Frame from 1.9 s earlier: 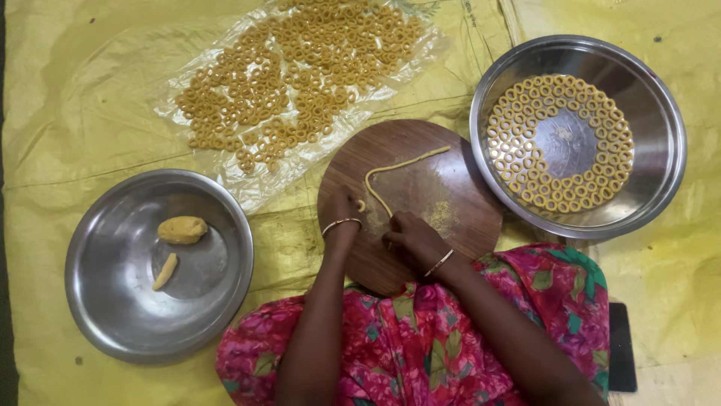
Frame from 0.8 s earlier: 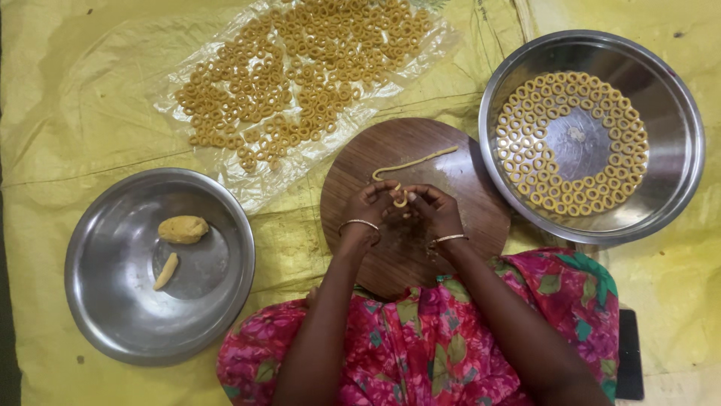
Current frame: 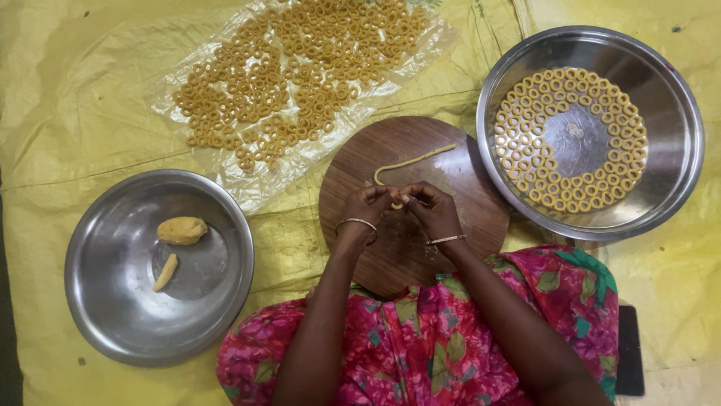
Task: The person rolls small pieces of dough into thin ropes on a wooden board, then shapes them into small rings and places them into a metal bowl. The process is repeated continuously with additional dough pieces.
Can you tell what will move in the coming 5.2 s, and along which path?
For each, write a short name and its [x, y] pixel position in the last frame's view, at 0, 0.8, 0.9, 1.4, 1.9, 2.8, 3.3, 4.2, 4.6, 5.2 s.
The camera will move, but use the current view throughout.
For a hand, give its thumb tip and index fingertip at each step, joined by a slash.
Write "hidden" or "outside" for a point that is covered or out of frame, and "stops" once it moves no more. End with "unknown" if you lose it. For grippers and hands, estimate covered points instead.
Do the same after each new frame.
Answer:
small dough ring: [397, 203] [406, 199] [406, 199] [402, 201] [393, 193] [400, 200] [399, 202] [398, 190] [372, 184] [364, 188]
left hand: [394, 193]/[397, 192] [397, 200]/[396, 195] [397, 200]/[398, 195] [391, 200]/[391, 193] [388, 189]/[384, 186] [392, 197]/[389, 185] [391, 196]/[390, 184] [386, 190]/[385, 183] [372, 183]/[364, 176] [356, 184]/[356, 184]
right hand: [404, 198]/[403, 195] [405, 200]/[400, 191] [405, 200]/[401, 192] [404, 204]/[405, 194] [401, 198]/[401, 191] [412, 194]/[406, 190] [409, 195]/[403, 191] [408, 194]/[405, 190] [407, 200]/[405, 197] [398, 223]/[394, 219]

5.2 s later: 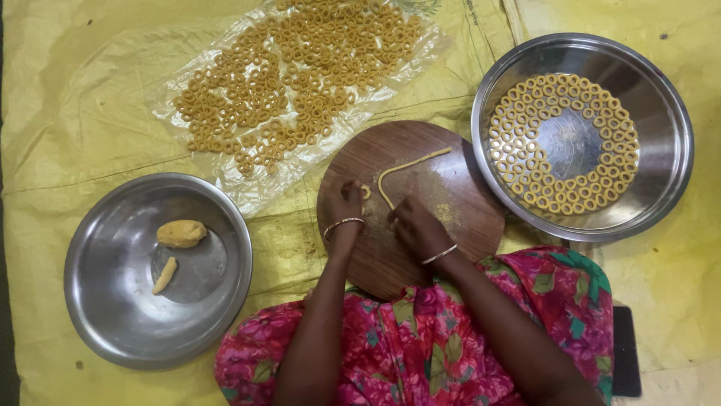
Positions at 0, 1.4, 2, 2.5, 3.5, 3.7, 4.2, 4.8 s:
thin dough rope: [388, 171] [411, 166] stops
small dough ring: hidden [395, 207] [401, 205] [377, 188] [397, 203] [398, 203] [399, 207] [390, 193]
left hand: [356, 188]/[356, 188] [395, 199]/[395, 197] [397, 206]/[394, 203] [377, 187]/[374, 182] [394, 195]/[395, 194] [394, 197]/[393, 188] [393, 200]/[393, 190] [382, 190]/[381, 182]
right hand: [398, 226]/[394, 222] [402, 202]/[404, 199] [404, 209]/[407, 199] [401, 225]/[395, 218] [409, 197]/[405, 192] [409, 196]/[406, 192] [409, 198]/[403, 194] [410, 192]/[402, 188]

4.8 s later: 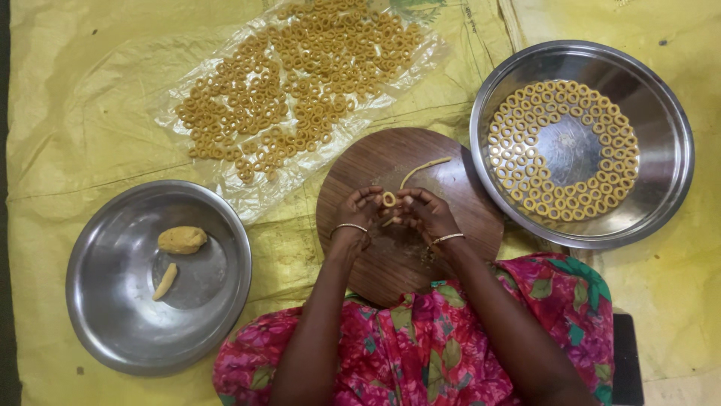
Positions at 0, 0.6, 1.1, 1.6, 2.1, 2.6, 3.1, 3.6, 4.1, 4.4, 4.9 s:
thin dough rope: [408, 176] [408, 176] [407, 179] [409, 180] [414, 196] [423, 188] [429, 185] [429, 184] [431, 185] [437, 184] [431, 188]
small dough ring: [389, 200] [358, 190] [358, 194] [357, 198] stops
small dough ring: hidden hidden hidden hidden hidden [401, 206] [400, 207] [400, 208] [401, 208] [403, 209] [379, 195]
left hand: [381, 197]/[380, 190] [361, 194]/[357, 188] [357, 199]/[354, 189] [366, 189]/[365, 186] [380, 201]/[385, 207] [391, 199]/[393, 197] [396, 199]/[395, 198] [394, 198]/[396, 197] [403, 205]/[401, 201] [397, 208]/[398, 202] [377, 188]/[376, 184]
right hand: [408, 199]/[400, 195] [413, 200]/[410, 195] [399, 225]/[394, 218] [391, 237]/[386, 227] [388, 240]/[383, 228] [415, 199]/[406, 199] [412, 200]/[408, 200] [407, 206]/[406, 200] [411, 202]/[409, 202] [407, 210]/[405, 204] [403, 214]/[396, 206]

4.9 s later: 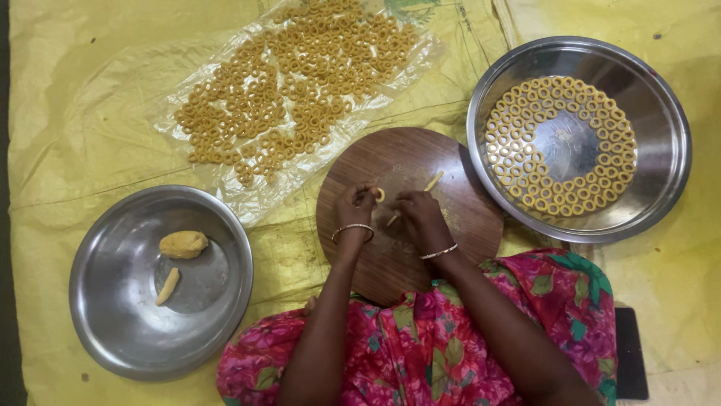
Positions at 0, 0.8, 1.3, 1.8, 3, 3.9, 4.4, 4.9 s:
thin dough rope: [428, 187] [434, 181] [434, 181] [429, 186] [408, 192] [409, 203] hidden hidden
small dough ring: [377, 195] [398, 205] [399, 205] [377, 193] hidden hidden hidden hidden
small dough ring: hidden hidden hidden hidden [399, 205] [398, 208] [378, 196] [391, 204]
left hand: [375, 189]/[374, 184] [391, 196]/[391, 191] [388, 197]/[387, 191] [371, 190]/[371, 187] [389, 197]/[391, 195] [398, 203]/[397, 198] [382, 194]/[377, 189] [390, 198]/[387, 194]
right hand: [402, 214]/[394, 206] [409, 201]/[408, 194] [410, 201]/[408, 193] [402, 222]/[395, 213] [410, 206]/[405, 200] [409, 204]/[404, 195] [422, 200]/[423, 187] [407, 206]/[406, 197]

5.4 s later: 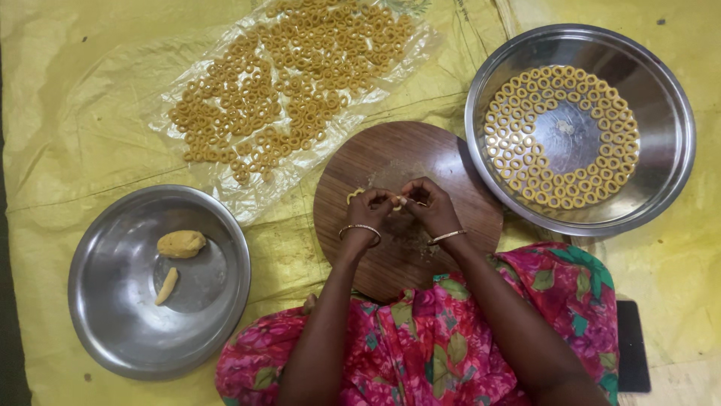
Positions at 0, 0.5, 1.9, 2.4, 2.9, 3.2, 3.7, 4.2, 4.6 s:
small dough ring: [398, 204] [402, 206] [390, 193] [394, 197] [428, 169] hidden hidden hidden hidden
left hand: [397, 200]/[395, 197] [394, 202]/[391, 191] [393, 197]/[387, 185] [390, 196]/[384, 184] [395, 197]/[388, 179] [390, 205]/[387, 194] [394, 208]/[391, 197] stops
right hand: [403, 201]/[406, 192] [409, 200]/[410, 189] [541, 223]/[546, 208] [459, 179]/[458, 159] [437, 173]/[440, 166] [552, 142]/[556, 144] [545, 149]/[545, 153] stops

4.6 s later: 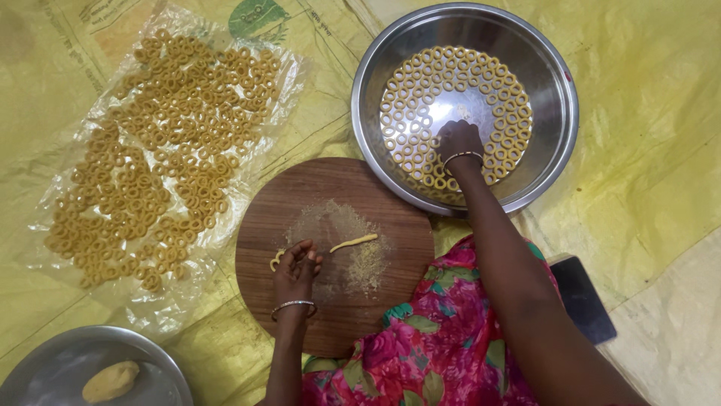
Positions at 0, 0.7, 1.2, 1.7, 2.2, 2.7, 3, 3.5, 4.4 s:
steel bowl of dough rings: [464, 109] [464, 109] [464, 109] [464, 109] [464, 109] [464, 109] [462, 114] [474, 129] [474, 129]
small dough ring: [281, 256] [281, 256] [281, 256] [281, 256] [281, 256] [281, 256] [281, 256] [281, 256] [457, 160]
small dough ring: hidden [284, 260] [294, 259] [460, 142] [450, 145] hidden hidden hidden hidden
left hand: [313, 255]/[308, 244] [273, 266]/[274, 248] [258, 260]/[258, 251] [277, 254]/[278, 246] [279, 255]/[281, 246] [280, 254]/[282, 245] [266, 255]/[265, 249] [245, 262]/[241, 252] [267, 263]/[266, 253]
right hand: [442, 136]/[442, 136] [322, 248]/[309, 240] [301, 251]/[300, 245] [460, 146]/[462, 143] [454, 143]/[450, 146] [464, 159]/[467, 160] [452, 218]/[456, 201] [316, 235]/[311, 237] [463, 148]/[465, 148]

